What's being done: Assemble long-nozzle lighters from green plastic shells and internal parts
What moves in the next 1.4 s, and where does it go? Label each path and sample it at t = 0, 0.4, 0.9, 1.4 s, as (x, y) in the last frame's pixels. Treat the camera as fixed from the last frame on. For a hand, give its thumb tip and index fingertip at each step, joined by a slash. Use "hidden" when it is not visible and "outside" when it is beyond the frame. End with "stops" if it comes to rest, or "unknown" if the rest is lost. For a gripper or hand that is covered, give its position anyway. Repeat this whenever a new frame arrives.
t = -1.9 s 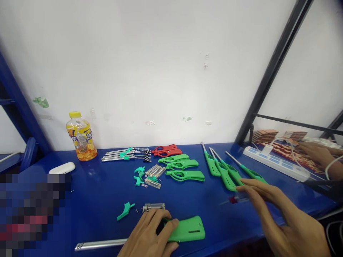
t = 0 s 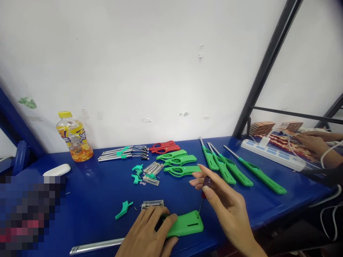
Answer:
screwdriver with red and purple handle: (204, 193) (201, 197) (208, 193) (210, 203)
right hand: (203, 186)/(199, 169) (199, 194)/(193, 184) (220, 179)/(209, 178) (216, 195)/(210, 195)

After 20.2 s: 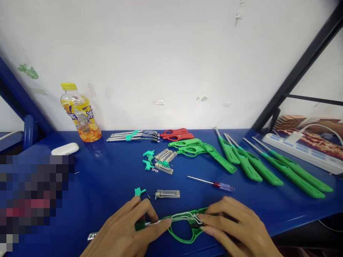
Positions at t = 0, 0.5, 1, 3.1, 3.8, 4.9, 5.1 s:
metal nozzle tube with wires and teal slider: (146, 225) (147, 224) (154, 223) (156, 222) (148, 226) stops
left hand: (143, 224)/(174, 221) (146, 223)/(169, 225) (160, 224)/(161, 234) (151, 225)/(158, 210) (139, 198)/(142, 188) (185, 157)/(184, 157) (174, 153)/(177, 156)
right hand: (207, 227)/(199, 221) (209, 227)/(199, 221) (208, 225)/(199, 222) (209, 224)/(204, 229) (208, 225)/(203, 230) (199, 222)/(199, 224) (199, 223)/(200, 226)

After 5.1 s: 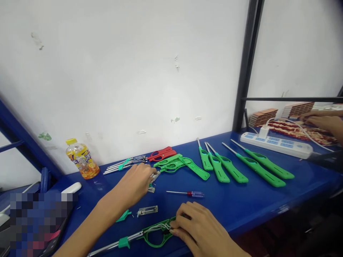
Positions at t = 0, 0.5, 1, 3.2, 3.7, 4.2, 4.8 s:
metal nozzle tube with wires and teal slider: (130, 239) (130, 239) (130, 239) hidden (108, 245) (108, 244) (110, 241)
teal plastic trigger: (124, 216) (124, 216) (124, 215) hidden (159, 234) (159, 232) (159, 230)
left hand: (150, 175)/(156, 176) (123, 204)/(130, 195) (115, 219)/(128, 213) unknown
right hand: (174, 231)/(173, 234) (176, 229)/(172, 233) (176, 227)/(172, 232) (177, 227)/(171, 232) (177, 228)/(171, 231) (176, 229)/(167, 229) (177, 228)/(168, 226)

